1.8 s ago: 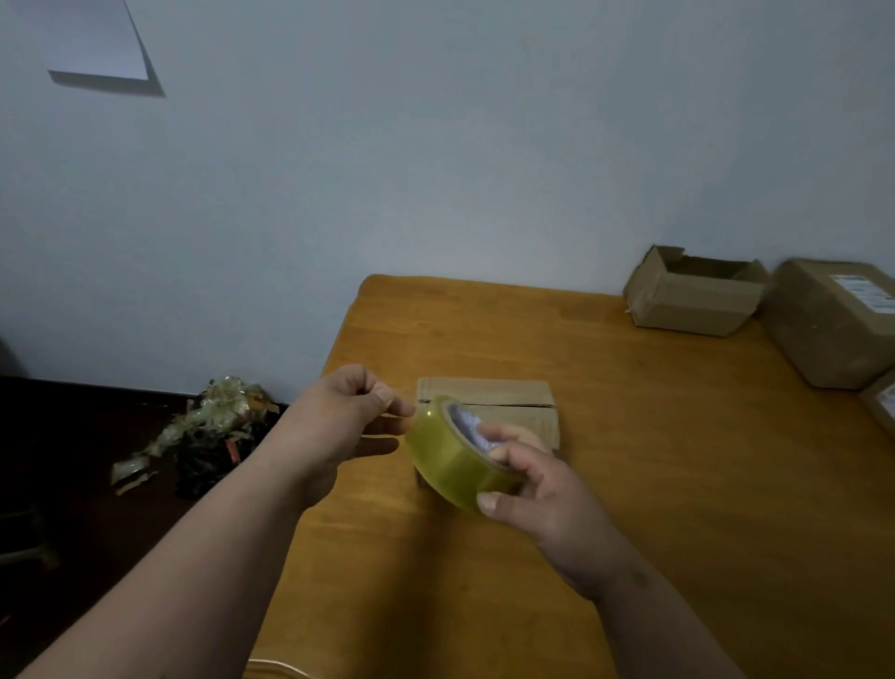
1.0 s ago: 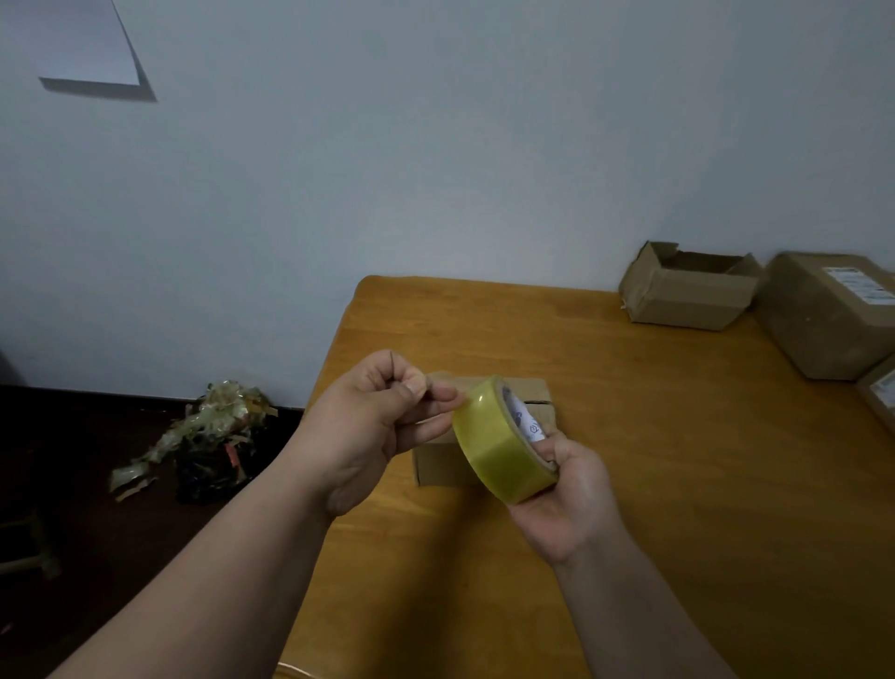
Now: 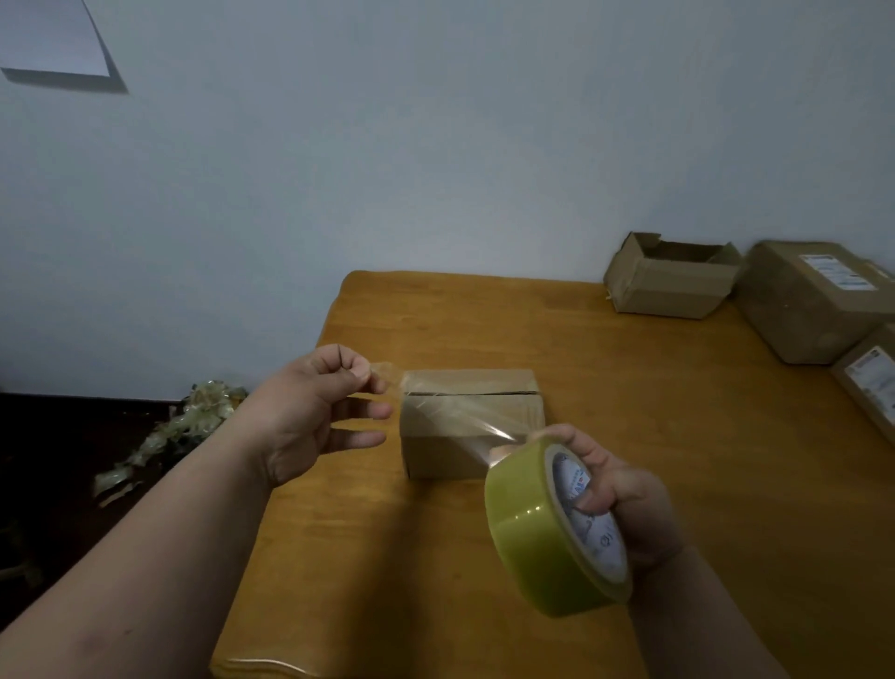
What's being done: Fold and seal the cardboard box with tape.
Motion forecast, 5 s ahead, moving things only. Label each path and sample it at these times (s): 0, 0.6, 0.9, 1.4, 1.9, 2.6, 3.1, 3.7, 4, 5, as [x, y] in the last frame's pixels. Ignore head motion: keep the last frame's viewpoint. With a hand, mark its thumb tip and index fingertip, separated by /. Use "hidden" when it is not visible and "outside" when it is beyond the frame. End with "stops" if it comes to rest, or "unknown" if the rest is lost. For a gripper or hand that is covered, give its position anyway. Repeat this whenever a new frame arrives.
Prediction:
roll of yellowish clear tape: [557, 526] [549, 565] [533, 555] [518, 510] [513, 529] [503, 528] stops
slim metal utility knife: hidden [561, 471] [561, 471] [561, 471] [561, 471] [573, 461] [523, 539] [451, 563] [452, 556] [457, 557]
left hand: [372, 369]/[375, 376] [399, 424]/[393, 424] [417, 451]/[390, 452] [423, 451]/[409, 463] [380, 529]/[383, 502] [378, 551]/[373, 534] [370, 554]/[372, 545] [360, 563]/[371, 556] [358, 561]/[375, 554] [362, 555]/[376, 552]
right hand: [580, 508]/[529, 442] [565, 561]/[522, 513] [526, 543]/[512, 513] [515, 545]/[500, 481] [519, 528]/[513, 511] [578, 494]/[580, 493] [523, 577]/[518, 560] [460, 588]/[456, 576] [461, 577]/[457, 562] [478, 568]/[457, 568]

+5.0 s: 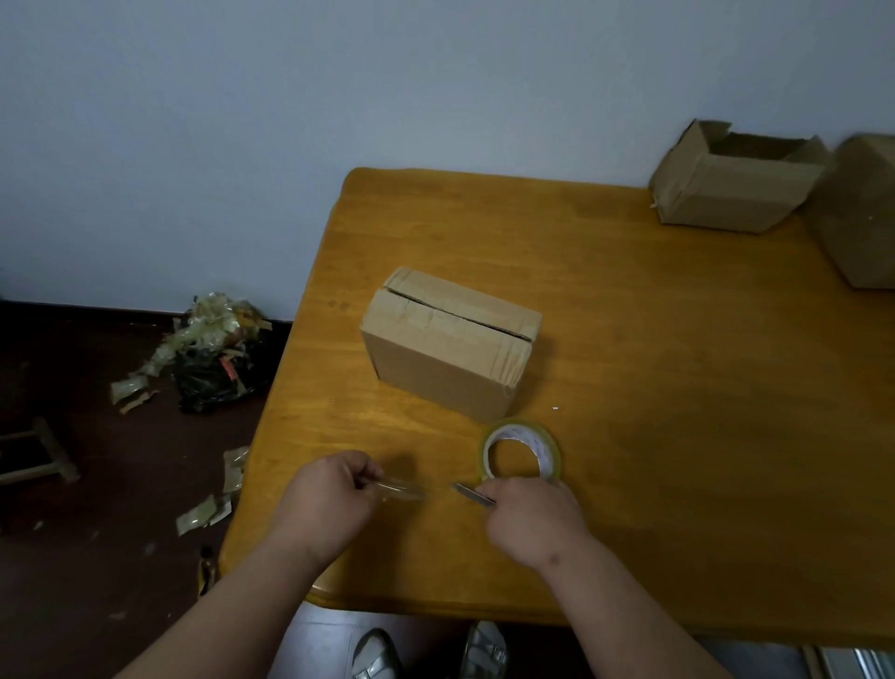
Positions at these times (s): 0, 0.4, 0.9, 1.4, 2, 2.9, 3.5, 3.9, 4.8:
slim metal utility knife: [475, 496] [484, 500] [591, 474] [578, 517] [578, 517] hidden hidden hidden hidden
cut strip of clear tape: [400, 489] [377, 479] [375, 454] [433, 445] [449, 380] [374, 322] [393, 324] [404, 315] [414, 329]
left hand: [371, 484]/[386, 483] [351, 479]/[364, 473] [365, 441]/[346, 404] [412, 421]/[418, 390] [418, 357]/[418, 331] [354, 293]/[376, 283] [358, 307]/[376, 295] [369, 306]/[384, 297] [380, 310]/[378, 309]
right hand: [496, 502]/[472, 498] [505, 503]/[472, 483] [593, 483]/[587, 494] [580, 413]/[578, 394] [486, 385]/[475, 387] [382, 331]/[399, 347] [429, 343]/[418, 341] [466, 298]/[431, 322] [448, 341]/[451, 328]

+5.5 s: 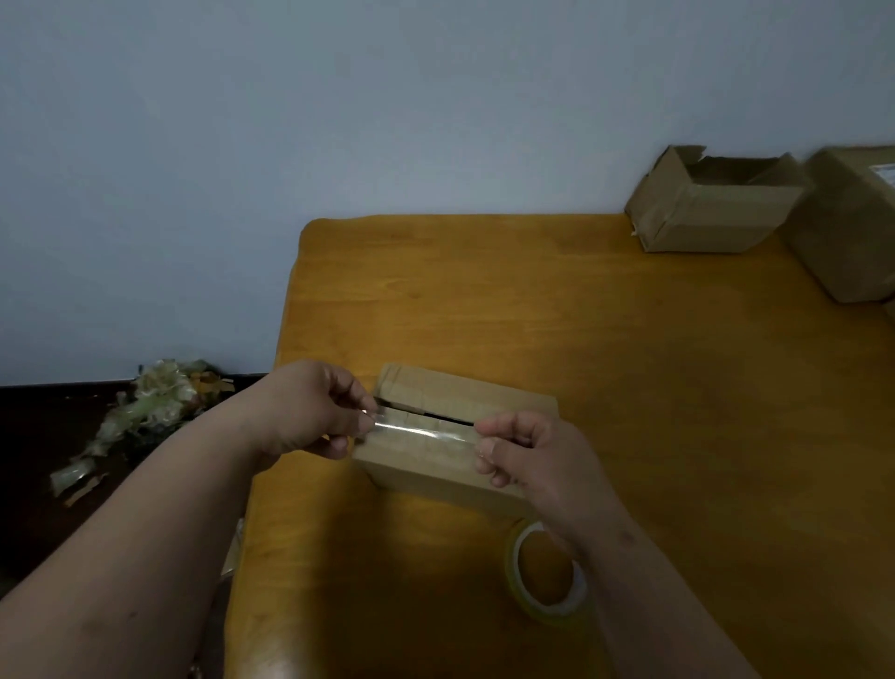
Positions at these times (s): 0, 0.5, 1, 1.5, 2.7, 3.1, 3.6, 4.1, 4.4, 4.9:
small cardboard box: [456, 437] [456, 437] [456, 437] [456, 437] [454, 432] [454, 431] [455, 428] [460, 427] [463, 428] [471, 425]
cut strip of clear tape: [425, 435] [419, 423] [418, 423] [424, 418] [419, 417] [415, 420] [434, 415] [443, 418] [468, 432] [468, 432]
left hand: [369, 428]/[374, 418] [381, 416]/[370, 394] [385, 411]/[371, 398] [386, 409]/[371, 398] [382, 421]/[370, 413] [360, 431]/[358, 410] [401, 426]/[398, 401] [407, 419]/[413, 373] [409, 414]/[409, 359] [426, 414]/[444, 360]
right hand: [482, 446]/[474, 430] [467, 428]/[475, 410] [482, 413]/[480, 398] [479, 406]/[474, 392] [473, 404]/[473, 394] [470, 409]/[471, 397] [468, 409]/[473, 394] [477, 408]/[480, 390] [495, 430]/[506, 378] [471, 483]/[458, 452]

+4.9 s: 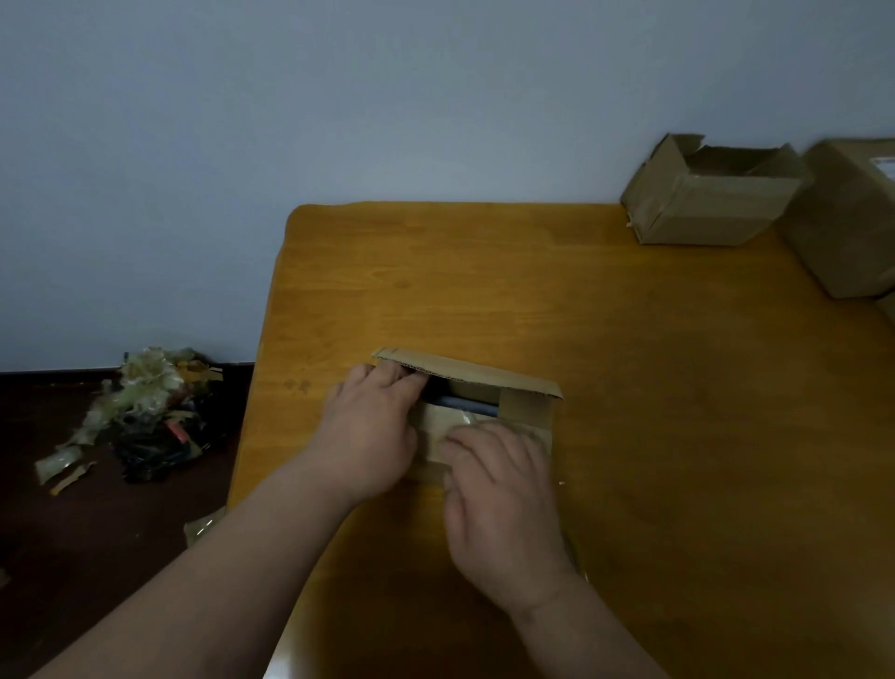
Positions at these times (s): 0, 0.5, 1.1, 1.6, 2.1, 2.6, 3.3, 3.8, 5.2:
small cardboard box: [456, 420] [457, 424] [459, 423] [457, 427] [456, 436] [454, 436] [454, 429] [453, 431] [448, 438]
roll of yellowish clear tape: [520, 570] [520, 570] [520, 570] [520, 570] [520, 570] [520, 570] [520, 570] [520, 570] [562, 607]
left hand: [409, 409]/[429, 353] [411, 418]/[416, 392] [419, 419]/[421, 374] [432, 430]/[429, 390] [405, 430]/[410, 425] [405, 429]/[408, 432] [442, 476]/[405, 366] [442, 451]/[360, 345] [481, 583]/[482, 588]
right hand: [453, 480]/[441, 448] [465, 471]/[474, 424] [470, 459]/[485, 408] [479, 436]/[473, 407] [483, 416]/[480, 434] [477, 412]/[478, 440] [492, 419]/[506, 374] [527, 425]/[553, 380] [515, 607]/[510, 587]

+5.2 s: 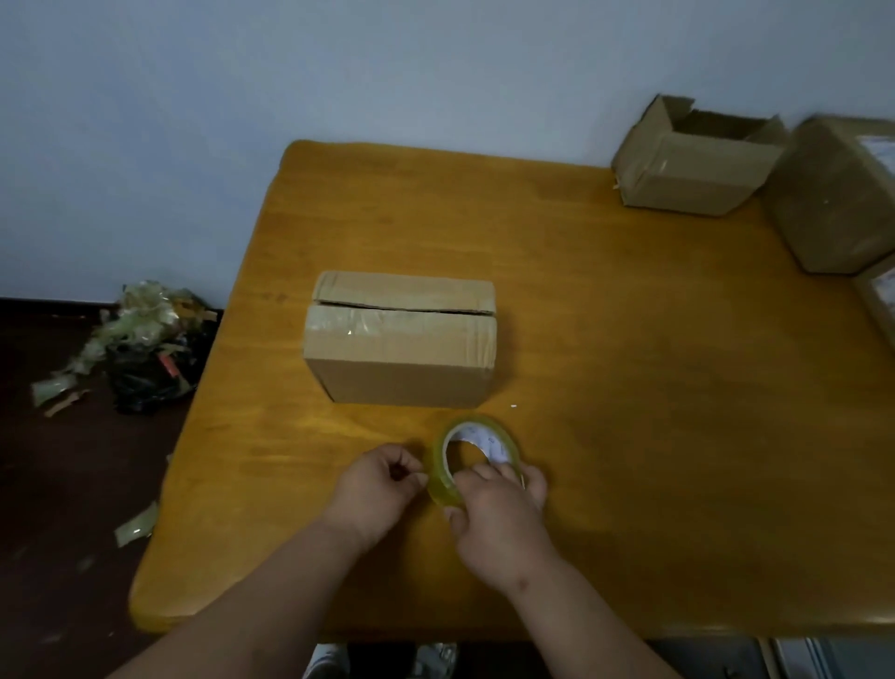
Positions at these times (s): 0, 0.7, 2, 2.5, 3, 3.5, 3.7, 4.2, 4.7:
roll of yellowish clear tape: [475, 461] [393, 511] [378, 243] [367, 234] [369, 241] [384, 246] [385, 246] [422, 262] [572, 265]
left hand: [422, 476]/[421, 477] [339, 436]/[333, 445] [267, 306]/[266, 309] [297, 325]/[294, 327] [315, 312]/[314, 340] [320, 356]/[317, 249] [350, 372]/[361, 258] [357, 366]/[362, 270] [351, 359]/[346, 259]
right hand: [448, 493]/[448, 481] [390, 527]/[403, 502] [373, 217]/[399, 248] [359, 211]/[389, 248] [361, 220]/[388, 250] [370, 219]/[394, 248] [369, 221]/[396, 250] [403, 273]/[409, 259] [540, 265]/[561, 279]

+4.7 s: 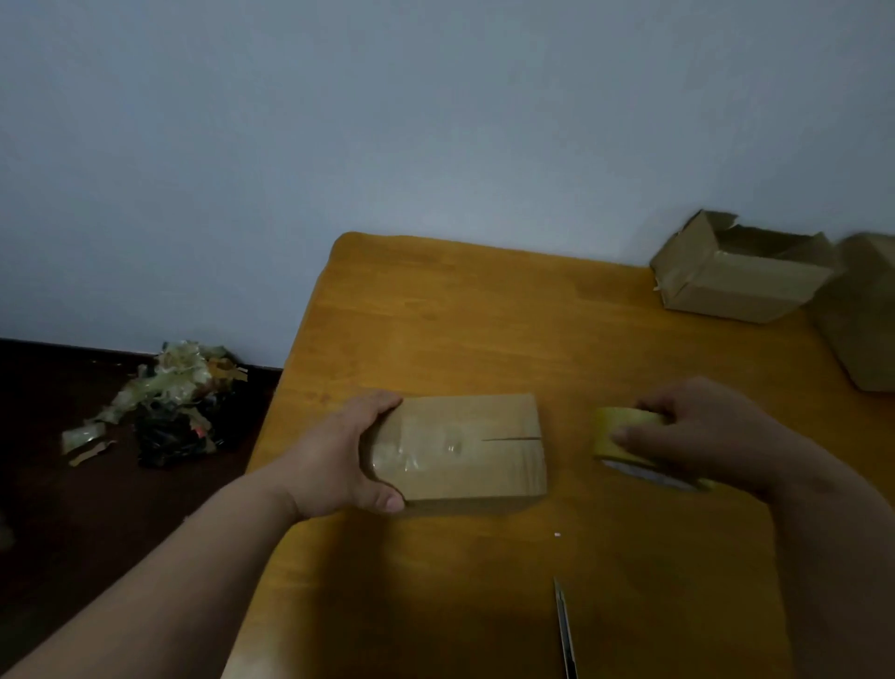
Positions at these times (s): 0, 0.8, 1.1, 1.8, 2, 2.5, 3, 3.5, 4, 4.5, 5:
small cardboard box: [454, 454] [461, 453] [458, 454] [456, 452] [455, 451] [455, 446] [460, 442] [497, 475] stops
roll of yellowish clear tape: [647, 448] [594, 486] [604, 479] [604, 479] [604, 479] [604, 479] [604, 479] [600, 485] [657, 412] [578, 412] [564, 444]
left hand: [406, 508]/[403, 390] [416, 503]/[407, 387] [417, 504]/[408, 387] [413, 503]/[405, 385] [415, 503]/[405, 383] [453, 498]/[439, 411] [470, 481]/[416, 382] [502, 453]/[488, 403] [536, 392]/[541, 346] [505, 368]/[506, 338] [495, 384]/[498, 341]
right hand: [608, 433]/[629, 447] [573, 480]/[576, 472] [441, 431]/[441, 403] [470, 423]/[484, 442] [474, 420]/[488, 439] [483, 420]/[507, 378] [552, 409]/[550, 382] [579, 520]/[569, 503] [603, 449]/[601, 428] [550, 473]/[527, 442] [531, 467]/[497, 439]

